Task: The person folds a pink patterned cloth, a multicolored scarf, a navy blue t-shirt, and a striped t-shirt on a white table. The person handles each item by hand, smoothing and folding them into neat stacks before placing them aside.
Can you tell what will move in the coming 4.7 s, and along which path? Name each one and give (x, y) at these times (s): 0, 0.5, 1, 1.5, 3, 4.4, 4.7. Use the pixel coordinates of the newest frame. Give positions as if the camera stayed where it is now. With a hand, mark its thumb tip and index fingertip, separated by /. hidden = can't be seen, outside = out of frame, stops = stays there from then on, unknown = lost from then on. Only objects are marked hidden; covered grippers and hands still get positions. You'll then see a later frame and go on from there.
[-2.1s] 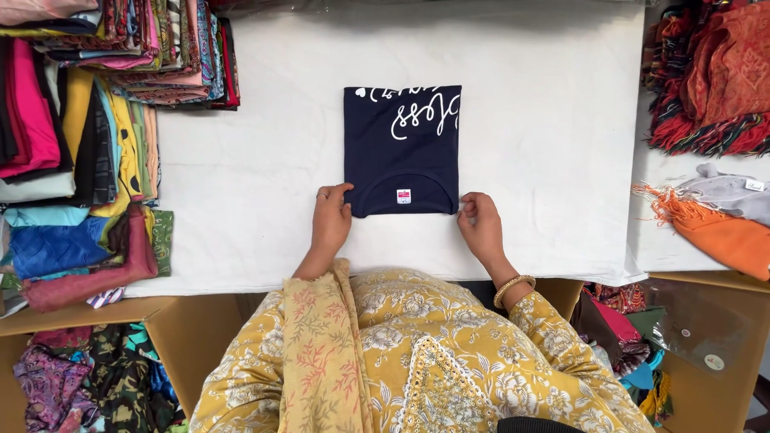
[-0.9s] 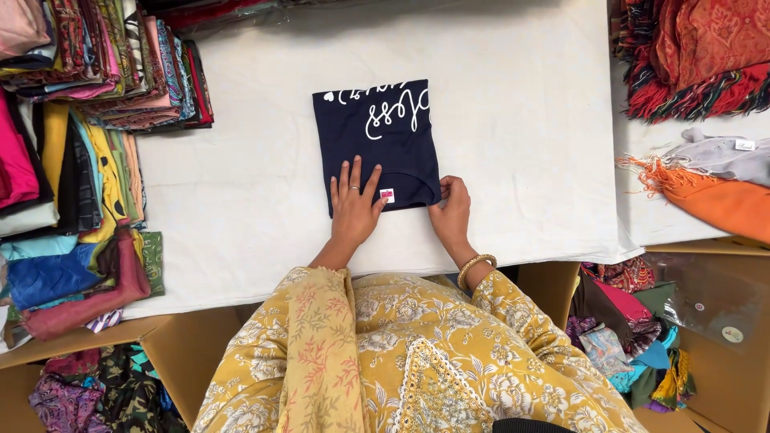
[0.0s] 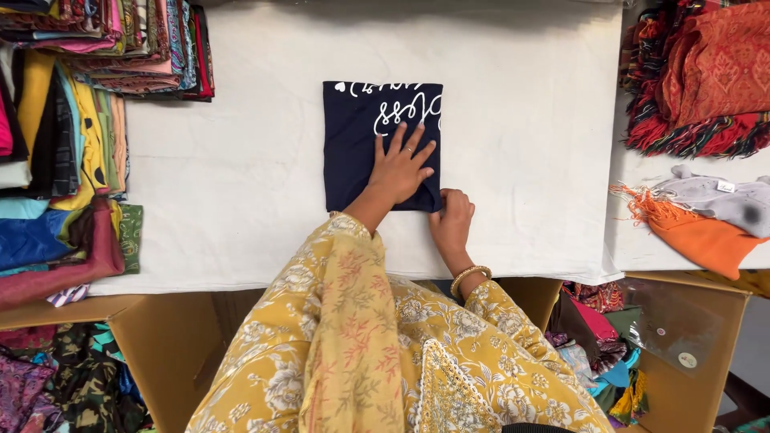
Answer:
navy blue t-shirt with white lettering: (383, 146) (380, 152) (391, 156) (391, 156) (349, 132) (389, 168) (384, 170)
left hand: (429, 173)/(435, 143) (426, 211)/(436, 180) (377, 149)/(377, 116) (379, 122)/(373, 84) (319, 191)/(321, 173) (277, 207)/(264, 183) (354, 199)/(353, 165)
right hand: (433, 205)/(440, 195) (450, 203)/(456, 177) (415, 139)/(421, 105) (413, 121)/(424, 87) (315, 175)/(326, 156) (495, 202)/(504, 188) (408, 198)/(418, 169)

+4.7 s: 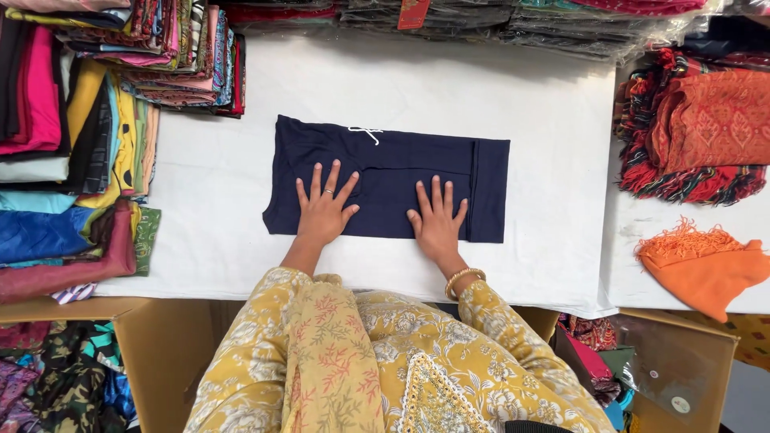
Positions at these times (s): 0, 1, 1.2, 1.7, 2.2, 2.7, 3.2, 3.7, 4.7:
navy blue t-shirt with white lettering: (389, 183) (413, 187) (419, 187) (409, 192) (412, 198) (405, 186) (405, 182) (409, 182) (404, 193)
left hand: (358, 209)/(360, 177) (288, 161)/(275, 142) (289, 139)/(270, 119) (289, 122)/(294, 119) (287, 134)/(282, 114) (350, 173)/(343, 140) (272, 155)/(259, 134) (216, 221)/(219, 210) (281, 237)/(278, 218)
right hand: (410, 210)/(420, 184) (525, 192)/(531, 172) (541, 184)/(549, 170) (539, 162)/(546, 165) (548, 161)/(556, 159) (484, 170)/(495, 146) (509, 171)/(526, 150) (551, 213)/(559, 207) (532, 185)/(545, 193)

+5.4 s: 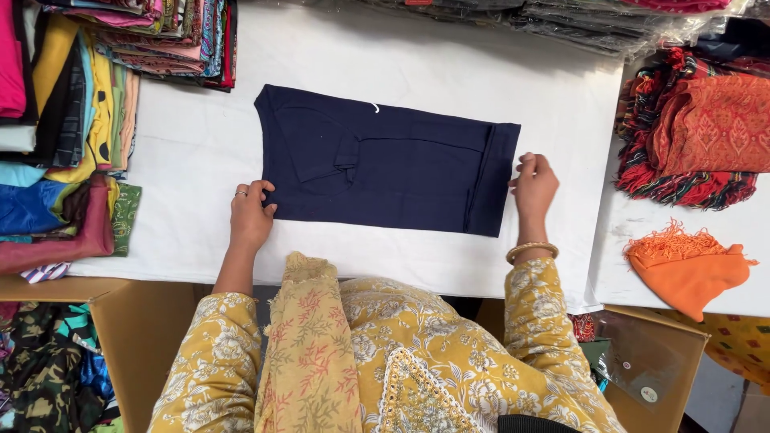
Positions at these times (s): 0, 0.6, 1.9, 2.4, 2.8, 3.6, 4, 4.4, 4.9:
navy blue t-shirt with white lettering: (385, 162) (383, 163) (386, 163) (379, 167) (375, 167) (339, 150) (286, 150) (283, 157) (333, 142)
left hand: (272, 209)/(270, 190) (273, 210)/(268, 193) (274, 207)/(270, 190) (324, 196)/(328, 183) (486, 249)/(495, 241) (383, 201)/(380, 188) (248, 189)/(243, 184) (246, 196)/(236, 195) (252, 157)/(241, 133)
right hand: (527, 156)/(517, 164) (506, 133)/(502, 125) (497, 218)/(502, 223) (490, 212)/(500, 193) (511, 134)/(517, 131) (457, 114)/(446, 105) (264, 75)/(257, 70) (250, 82)/(243, 76) (426, 104)/(428, 74)

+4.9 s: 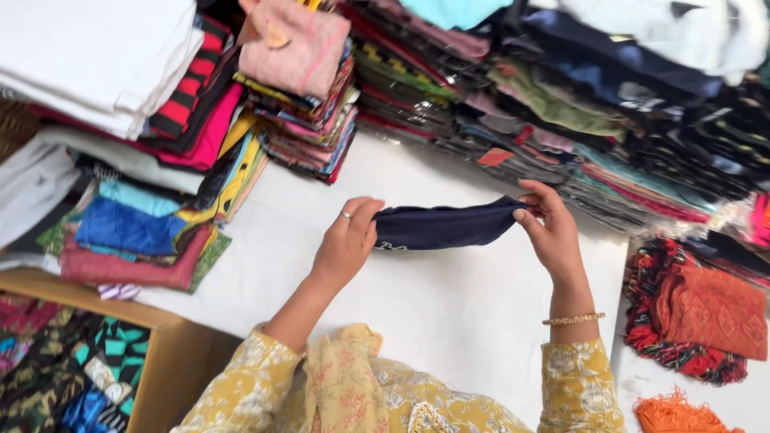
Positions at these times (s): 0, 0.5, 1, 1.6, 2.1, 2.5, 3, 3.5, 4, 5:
navy blue t-shirt with white lettering: (443, 225) (484, 272) (478, 269) (486, 268) (486, 268) (477, 262) (497, 256) (582, 149) outside outside
left hand: (372, 223)/(376, 204) (416, 294)/(430, 287) (408, 306)/(422, 297) (466, 235)/(473, 208) (459, 255)/(463, 225) (420, 281)/(411, 244) (440, 264)/(446, 243) outside outside (276, 125)/(281, 110)
right hand: (512, 212)/(518, 190) (523, 329)/(524, 321) (513, 339)/(502, 329) (490, 235)/(503, 213) (482, 256)/(495, 232) (491, 297)/(522, 280) (517, 283)/(534, 275) outside outside (452, 261)/(449, 256)

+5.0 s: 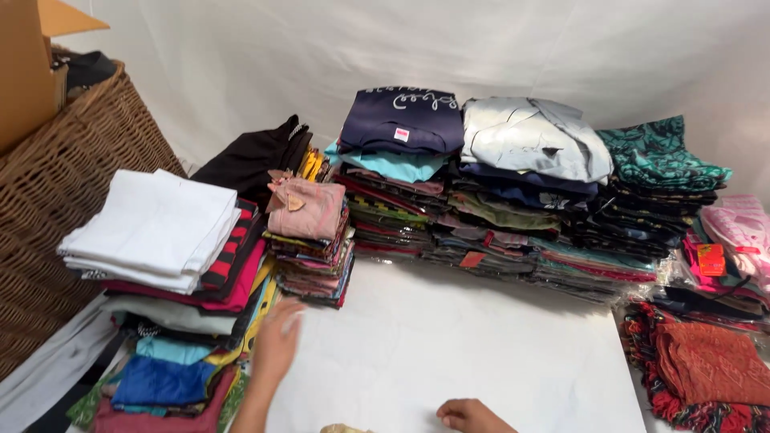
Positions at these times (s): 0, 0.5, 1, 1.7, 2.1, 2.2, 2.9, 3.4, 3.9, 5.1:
teal and black striped t-shirt: hidden hidden outside (493, 351) (505, 349) (498, 359) (481, 360) (573, 368) (549, 373) (495, 341)
plain black garment: hidden hidden hidden (422, 383) (429, 383) (428, 385) (293, 378) (418, 351) stops
black t-shirt with butterfly print: hidden hidden hidden (470, 382) (470, 382) (452, 377) (429, 393) (428, 380) hidden (272, 387)
right hand: (443, 413)/(439, 410) outside outside (516, 419)/(510, 413) (464, 406)/(475, 387) (448, 410)/(450, 395) (507, 384)/(507, 376) (655, 379)/(663, 370) (603, 366)/(610, 361) (478, 408)/(466, 374)

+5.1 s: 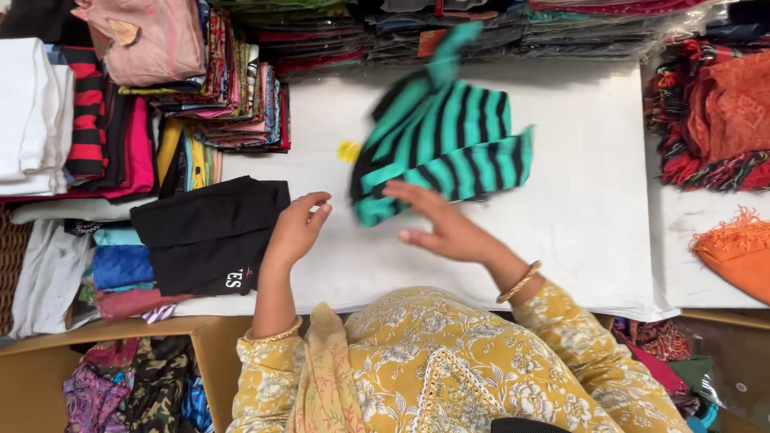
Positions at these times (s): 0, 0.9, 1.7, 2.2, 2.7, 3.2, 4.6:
teal and black striped t-shirt: (439, 144) (412, 190) (480, 44) (430, 154) (429, 176) (430, 163) (423, 158)
left hand: (324, 205)/(321, 194) (342, 258)/(348, 250) (340, 61)/(332, 50) (341, 236)/(342, 224) (376, 216)/(381, 192) (342, 107)/(339, 97) (404, 190)/(402, 160)
right hand: (413, 231)/(400, 192) (494, 265)/(493, 253) (632, 75)/(655, 55) (523, 226)/(521, 215) (457, 217)/(452, 198) (564, 120)/(576, 107) (488, 206)/(498, 178)

